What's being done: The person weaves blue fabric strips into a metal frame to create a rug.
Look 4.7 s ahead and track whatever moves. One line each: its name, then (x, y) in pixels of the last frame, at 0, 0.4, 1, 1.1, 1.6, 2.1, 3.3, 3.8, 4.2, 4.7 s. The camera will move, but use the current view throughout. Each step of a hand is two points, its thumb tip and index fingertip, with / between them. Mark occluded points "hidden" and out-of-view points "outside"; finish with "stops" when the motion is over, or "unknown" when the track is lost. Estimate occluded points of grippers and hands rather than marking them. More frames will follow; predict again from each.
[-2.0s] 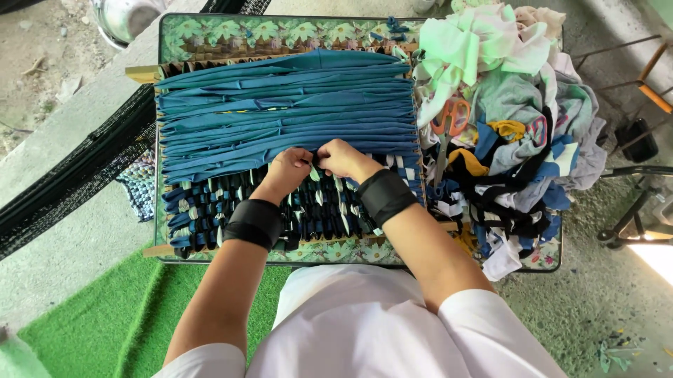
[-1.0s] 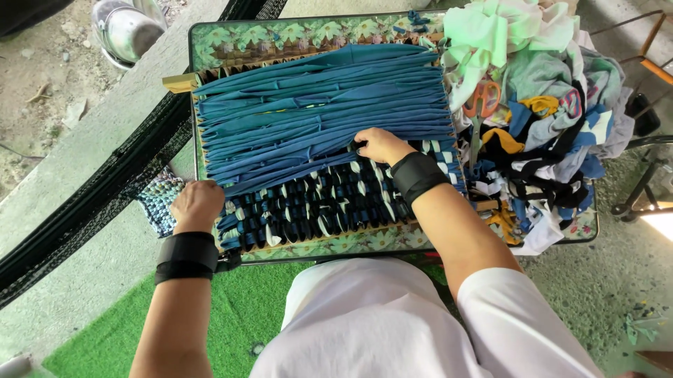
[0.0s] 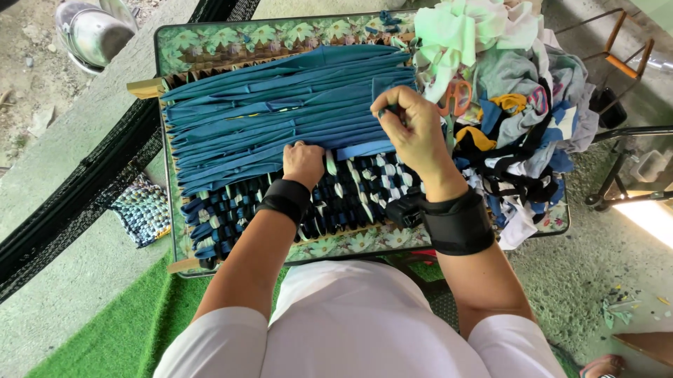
blue fabric weaving strip: (363, 149) (348, 151) (311, 158) (303, 163) (259, 181) (274, 149) (301, 156) (308, 149) (319, 149) (315, 158)
left hand: (316, 159)/(324, 158) (321, 156)/(315, 155) (307, 164)/(305, 149) (285, 168)/(292, 156) (180, 195)/(186, 197) (259, 144)/(265, 141) (298, 161)/(300, 158) (307, 157)/(302, 140) (316, 155)/(316, 138) (318, 162)/(310, 155)
right hand: (383, 113)/(378, 110) (345, 139)/(344, 134) (315, 160)/(322, 155) (317, 160)/(326, 157) (326, 159)/(327, 151) (279, 159)/(276, 140) (302, 158)/(310, 159) (309, 146)/(311, 141) (319, 144)/(323, 139) (321, 149)/(326, 150)

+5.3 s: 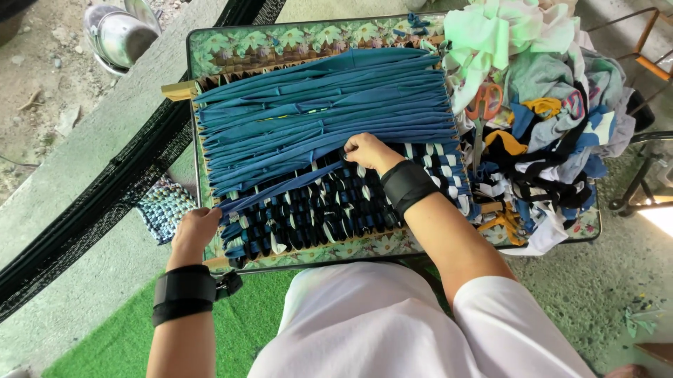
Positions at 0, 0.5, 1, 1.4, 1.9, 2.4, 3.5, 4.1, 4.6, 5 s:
blue fabric weaving strip: (284, 186) (291, 164) (381, 144) (372, 153) (331, 155) (309, 167) (289, 170) (374, 145) (361, 155) (325, 159)
left hand: (217, 210)/(215, 219) (247, 170)/(245, 163) (335, 152)/(336, 151) (338, 155)/(330, 153) (325, 158)/(328, 149) (283, 170)/(285, 173) (229, 172)/(238, 171) (334, 158)/(333, 158) (330, 153)/(325, 152) (321, 163)/(318, 157)
right hand: (345, 157)/(345, 152) (328, 142)/(336, 133) (397, 111)/(397, 102) (381, 125)/(371, 122) (332, 156)/(335, 158) (331, 152)/(340, 153) (348, 159)/(348, 158) (379, 105)/(377, 103) (361, 133)/(359, 128) (329, 161)/(327, 163)

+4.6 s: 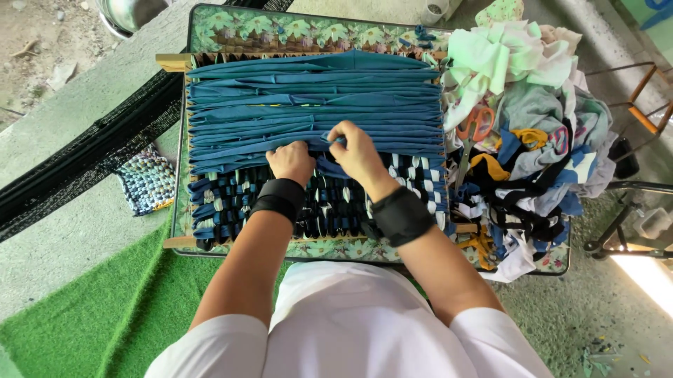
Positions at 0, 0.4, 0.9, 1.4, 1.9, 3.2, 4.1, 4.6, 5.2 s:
blue fabric weaving strip: (330, 164) (301, 161) (304, 158) (262, 175) (260, 170) (320, 173) (328, 173) (328, 169) (322, 173)
left hand: (306, 156)/(302, 154) (296, 164)/(294, 158) (296, 164)/(301, 152) (199, 175)/(207, 178) (231, 169)/(240, 164) (304, 159)/(299, 153) (299, 156)/(299, 154) (303, 159)/(304, 160) (304, 155)/(305, 158)
right hand: (333, 142)/(332, 138) (304, 164)/(301, 165) (306, 159)/(317, 157) (313, 162)/(320, 156) (288, 163)/(296, 154) (310, 155)/(315, 154) (319, 160)/(319, 154) (334, 148)/(331, 144) (316, 156)/(314, 152)

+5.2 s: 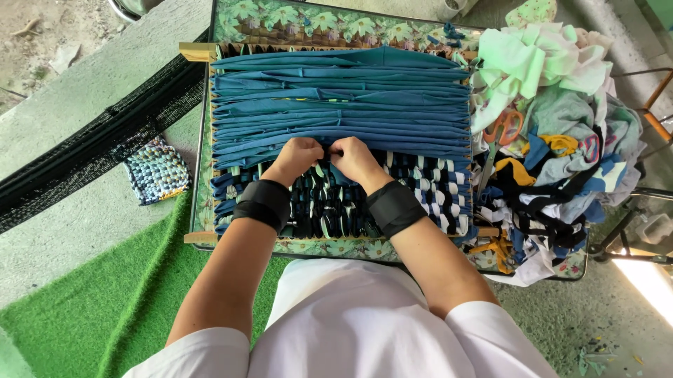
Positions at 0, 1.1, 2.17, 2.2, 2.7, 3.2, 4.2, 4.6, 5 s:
blue fabric weaving strip: (338, 171) (340, 167) (276, 167) (276, 167) (282, 166) (284, 166) (351, 161) (327, 164) (324, 164)
left hand: (321, 152)/(321, 155) (326, 150)/(328, 143) (216, 171)/(220, 170) (217, 172)/(221, 170) (221, 166)/(226, 164) (227, 168)/(230, 164) (326, 159)/(315, 158) (319, 164)/(313, 157) (311, 160)/(306, 143)
right hand: (333, 154)/(330, 150) (336, 152)/(337, 146) (329, 151)/(333, 147) (328, 152)/(332, 148) (334, 163)/(336, 157) (338, 164)/(341, 157) (348, 144)/(352, 141) (329, 153)/(325, 160) (315, 154)/(316, 156)

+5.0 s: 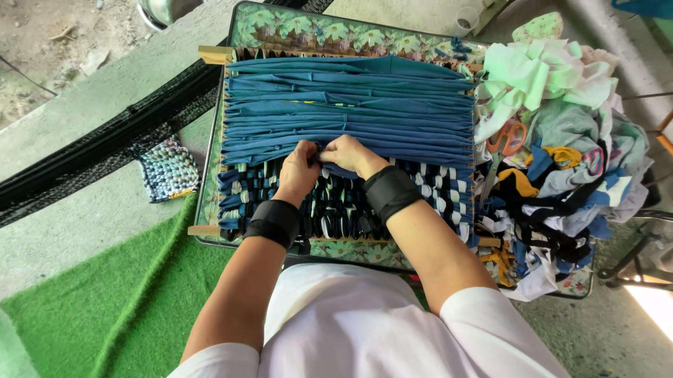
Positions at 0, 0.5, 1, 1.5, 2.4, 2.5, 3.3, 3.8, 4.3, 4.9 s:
blue fabric weaving strip: (329, 167) (288, 162) (294, 170) (338, 153) (325, 158) (322, 157) (291, 164) (339, 154) (330, 152) (315, 159)
left hand: (317, 162)/(313, 145) (233, 157)/(236, 161) (244, 162)/(252, 164) (322, 150)/(321, 156) (318, 160)/(321, 151) (315, 159)/(311, 146) (252, 158)/(259, 164) (320, 150)/(320, 156) (318, 153)/(317, 155) (311, 159)/(315, 151)
right hand: (321, 156)/(322, 158) (331, 160)/(337, 160) (337, 169)/(336, 167) (342, 128)/(342, 120) (323, 163)/(329, 164) (325, 160)/(328, 161) (326, 152)/(332, 150) (346, 135)/(342, 127) (332, 145)/(322, 145) (318, 168)/(317, 164)

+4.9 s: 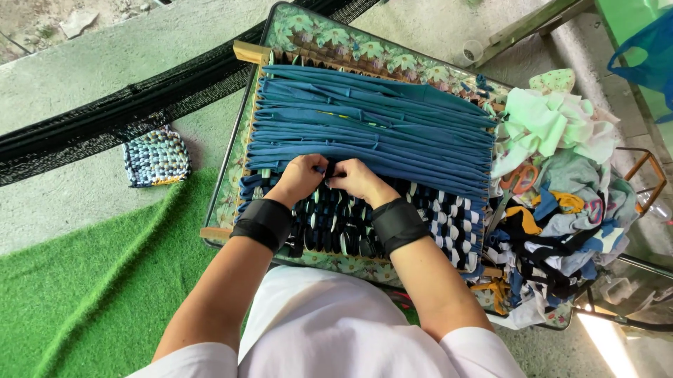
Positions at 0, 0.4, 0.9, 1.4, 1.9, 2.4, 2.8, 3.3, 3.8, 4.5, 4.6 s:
blue fabric weaving strip: (326, 174) (308, 171) (296, 176) (332, 169) (322, 175) (312, 167) (285, 173) (305, 160) (310, 165) (293, 170) (293, 173)
left hand: (322, 173)/(326, 165) (278, 167)/(282, 165) (260, 167)/(265, 170) (315, 173)/(314, 173) (314, 171)/(308, 169) (305, 170)/(305, 159) (251, 165)/(253, 166) (300, 164)/(308, 161) (307, 175)/(296, 169) (295, 173)/(292, 161) (288, 174)/(285, 161)
right hand: (328, 183)/(327, 179) (332, 170)/(341, 177) (330, 174)/(334, 172) (337, 161)/(337, 157) (324, 177)/(322, 173) (312, 170)/(317, 167) (318, 175)/(324, 176) (305, 166)/(304, 153) (317, 166)/(315, 164) (299, 167)/(304, 172) (302, 170)/(311, 172)

